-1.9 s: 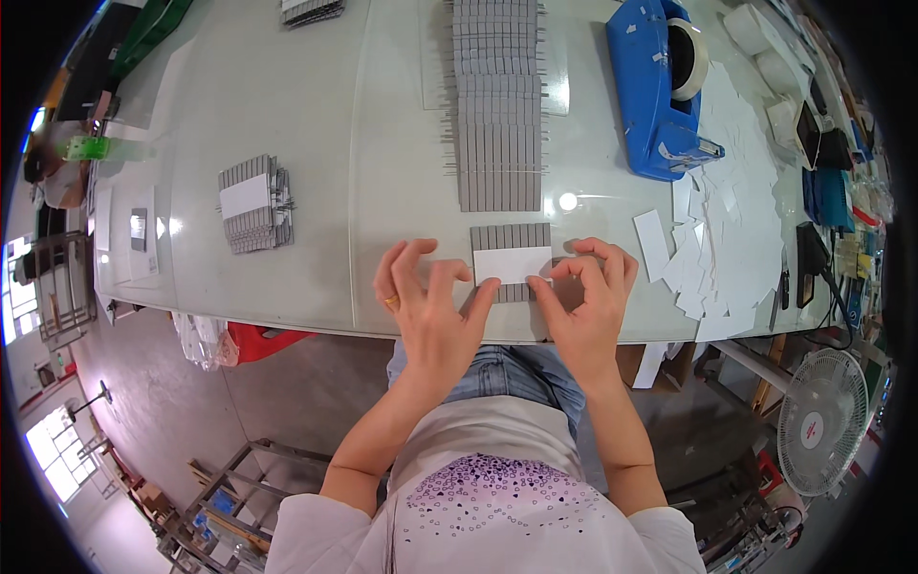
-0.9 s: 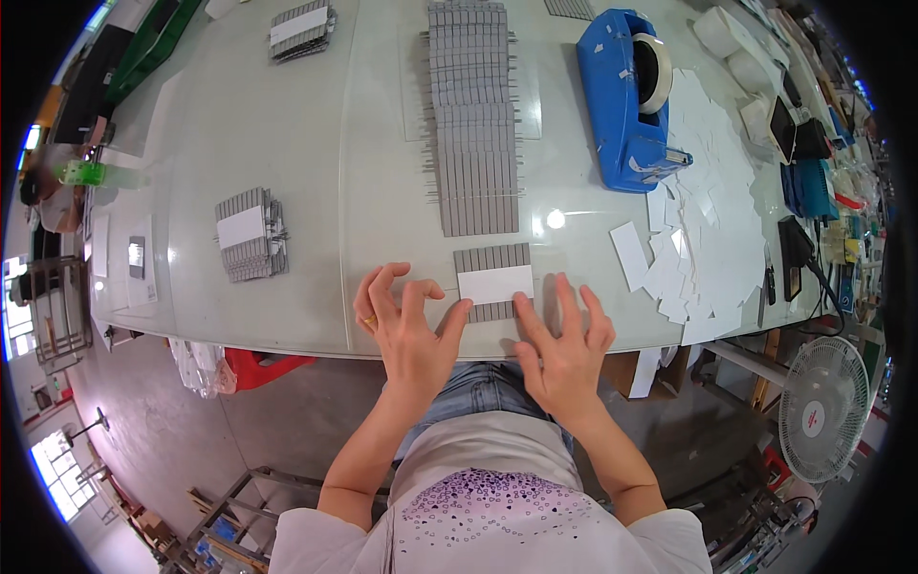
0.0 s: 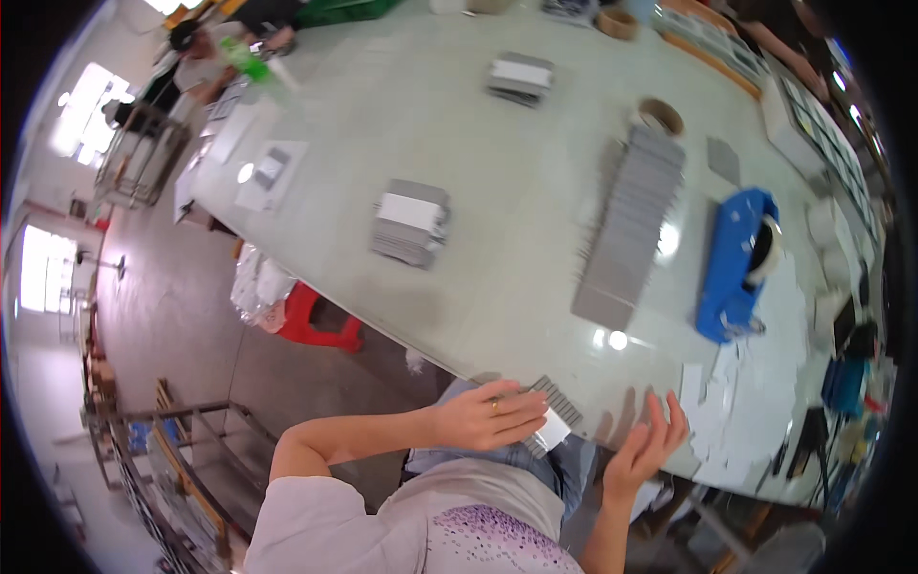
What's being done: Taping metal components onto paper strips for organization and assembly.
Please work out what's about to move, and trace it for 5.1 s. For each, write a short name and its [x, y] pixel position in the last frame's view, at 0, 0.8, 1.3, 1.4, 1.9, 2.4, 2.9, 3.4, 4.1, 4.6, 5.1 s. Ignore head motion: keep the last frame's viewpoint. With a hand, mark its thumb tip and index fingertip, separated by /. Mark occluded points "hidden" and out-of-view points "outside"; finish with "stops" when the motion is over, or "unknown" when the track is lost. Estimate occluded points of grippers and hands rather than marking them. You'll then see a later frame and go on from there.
gray metal strip set with white paper: [546, 419] [403, 216] stops
gray metal strip set: [607, 294] [607, 294] [601, 302] [597, 332] [586, 360] stops
white paper strip: [691, 387] [691, 387] [691, 387] [691, 387] [658, 409] [605, 376] [584, 365] stops
piece of clear tape: hidden hidden hidden hidden hidden hidden hidden hidden [738, 335] [732, 347] [642, 404]
left hand: [518, 427]/[537, 415] [380, 273]/[394, 243] [534, 400]/[553, 385] [529, 397]/[547, 381] [513, 376]/[531, 358] [539, 380]/[547, 360] [536, 383]/[549, 361] [535, 392]/[550, 362] [721, 325]/[723, 329] [740, 331]/[735, 329] [629, 404]/[625, 391]
right hand: [644, 427]/[653, 400] [598, 379]/[608, 352] [582, 364]/[591, 335] [573, 392]/[584, 365] [618, 454]/[649, 434] [625, 382]/[627, 373] [607, 369]/[608, 363] [645, 364]/[650, 355] [742, 351]/[741, 350] [724, 369]/[726, 369] [644, 417]/[646, 411]

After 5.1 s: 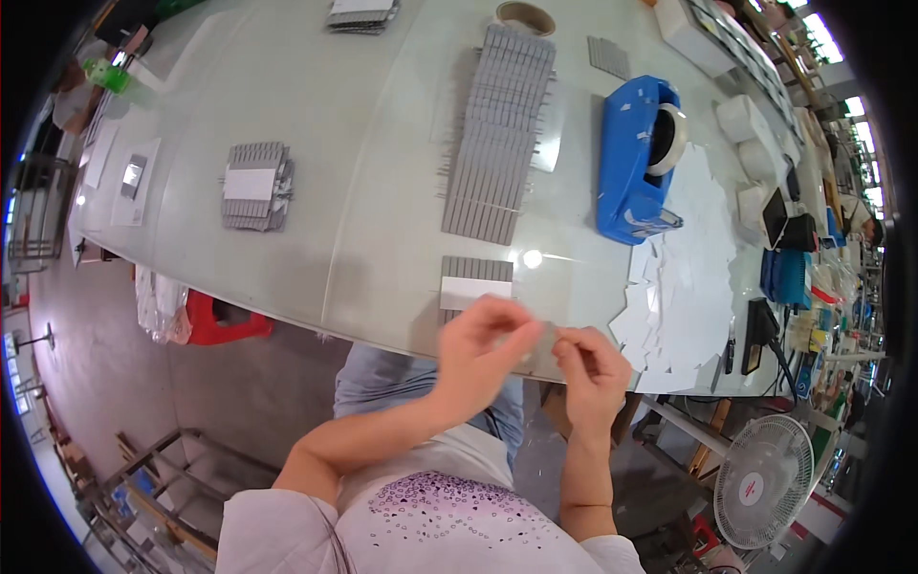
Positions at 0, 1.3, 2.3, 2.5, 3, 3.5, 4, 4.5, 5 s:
gray metal strip set: [475, 288] [475, 288] [471, 297] [472, 296] [472, 297] [471, 295] [472, 297] [470, 298] [313, 247]
white paper strip: [473, 293] [473, 293] [471, 298] [472, 297] [472, 298] [470, 297] [472, 298] [478, 299] [318, 245]
piece of clear tape: [551, 330] [484, 332] [477, 316] [476, 316] [471, 315] hidden hidden hidden hidden
left hand: [534, 333]/[526, 319] [448, 329]/[441, 330] [447, 318]/[437, 322] [445, 318]/[436, 322] [438, 314]/[419, 306] [437, 313]/[416, 300] [436, 315]/[415, 298] [473, 360]/[464, 301] [289, 272]/[299, 242]
right hand: [558, 343]/[558, 336] [504, 331]/[516, 331] [503, 323]/[513, 326] [501, 323]/[512, 327] [505, 321]/[523, 317] [470, 345]/[477, 311] [497, 359]/[503, 321] [545, 347]/[550, 310] [544, 338]/[549, 300]

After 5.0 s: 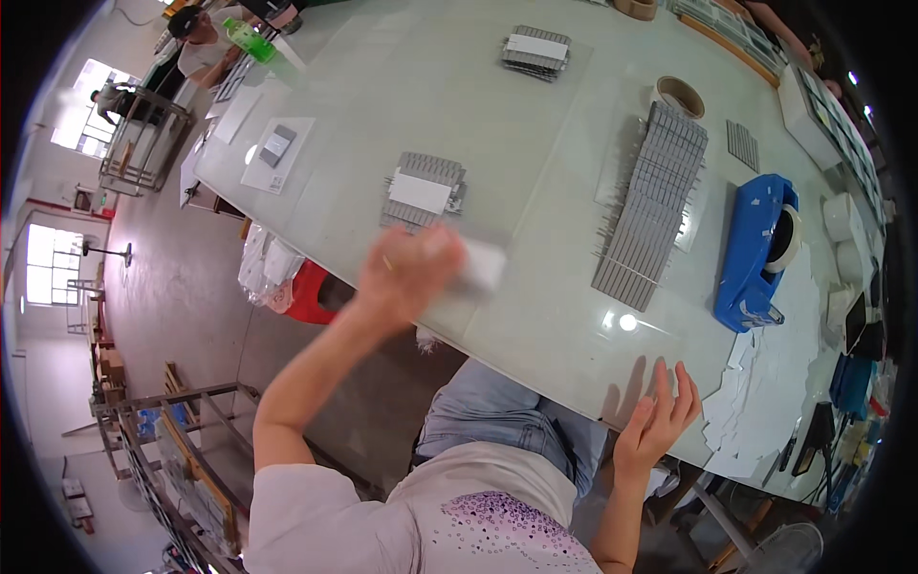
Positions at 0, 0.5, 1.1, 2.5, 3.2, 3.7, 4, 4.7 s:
gray metal strip set: [473, 264] [420, 186] stops
white paper strip: [479, 264] [423, 185] stops
gray metal strip set: [627, 276] [627, 276] [629, 268] [613, 346] stops
white paper strip: hidden hidden hidden hidden [683, 444] [617, 350] stops
left hand: [438, 279]/[458, 255] [402, 244]/[418, 212] [588, 250]/[588, 245] [560, 338]/[562, 333] [543, 364]/[563, 344] [555, 368]/[571, 346] [555, 368]/[573, 345] [550, 371]/[571, 354]
right hand: [650, 399]/[662, 366] [626, 369]/[638, 338] [663, 288]/[665, 286] [641, 369]/[645, 366] [653, 450]/[663, 445] [636, 359]/[635, 363] [631, 355]/[629, 359] [732, 348]/[733, 345]

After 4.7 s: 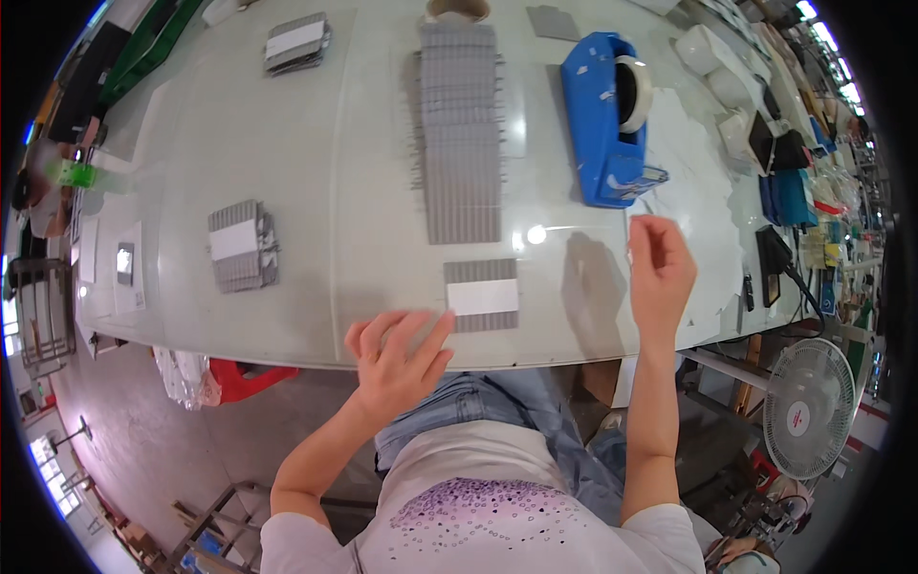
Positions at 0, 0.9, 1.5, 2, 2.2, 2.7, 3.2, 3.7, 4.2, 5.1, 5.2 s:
piece of clear tape: hidden [638, 223] [608, 202] [534, 309] [480, 349] [487, 374] [471, 348] [479, 347] [478, 346] stops
left hand: [441, 345]/[449, 321] [623, 185]/[623, 189] [595, 170]/[593, 176] [492, 276]/[486, 238] [419, 336]/[419, 339] [457, 386]/[447, 381] [449, 355]/[441, 356] [468, 358]/[468, 364] [469, 356]/[467, 363] unknown
right hand: [625, 230]/[625, 226] [639, 242]/[644, 239] [617, 232]/[624, 235] [575, 332]/[578, 324] [528, 365]/[528, 354] [508, 368]/[520, 366] [497, 347]/[504, 346] [488, 349]/[495, 345] [487, 348]/[493, 342] [478, 350]/[486, 346] [477, 350]/[486, 346]

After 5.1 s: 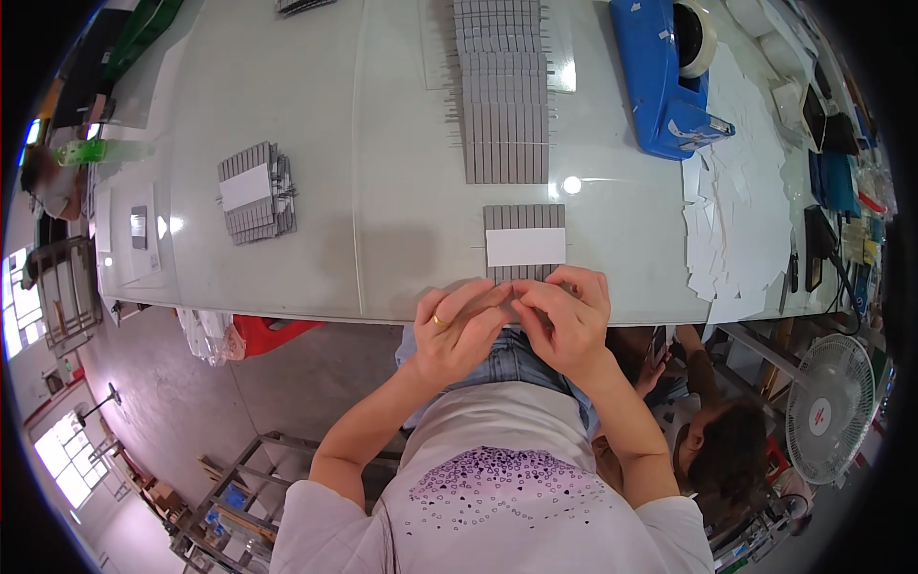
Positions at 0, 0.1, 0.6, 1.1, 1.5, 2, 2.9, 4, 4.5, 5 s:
piece of clear tape: [511, 300] [510, 299] [525, 271] [505, 299] [504, 299] [527, 272] [525, 302] [528, 265] [525, 264] hidden
right hand: [517, 302]/[526, 299] [516, 303]/[527, 299] [557, 275]/[572, 273] [520, 306]/[528, 307] [517, 304]/[525, 306] [553, 279]/[567, 279] [539, 302]/[547, 298] [557, 270]/[571, 273] [555, 269]/[573, 267] [540, 293]/[542, 261]

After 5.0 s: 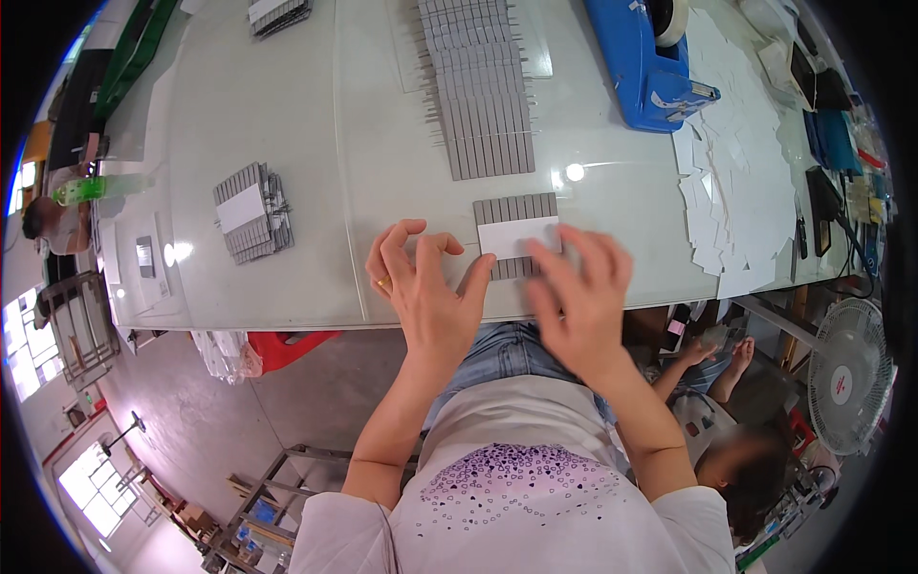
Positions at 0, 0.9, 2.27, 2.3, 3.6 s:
gray metal strip set: [518, 237] [518, 233] [243, 210] stops
white paper strip: [518, 238] [531, 233] [239, 211] stops
gray metal strip set: [491, 138] [491, 138] [492, 140] [493, 141] [493, 221]
right hand: [541, 283]/[539, 251] [568, 293]/[569, 252] [522, 215]/[505, 178] [523, 219]/[506, 182] [649, 264]/[657, 258]

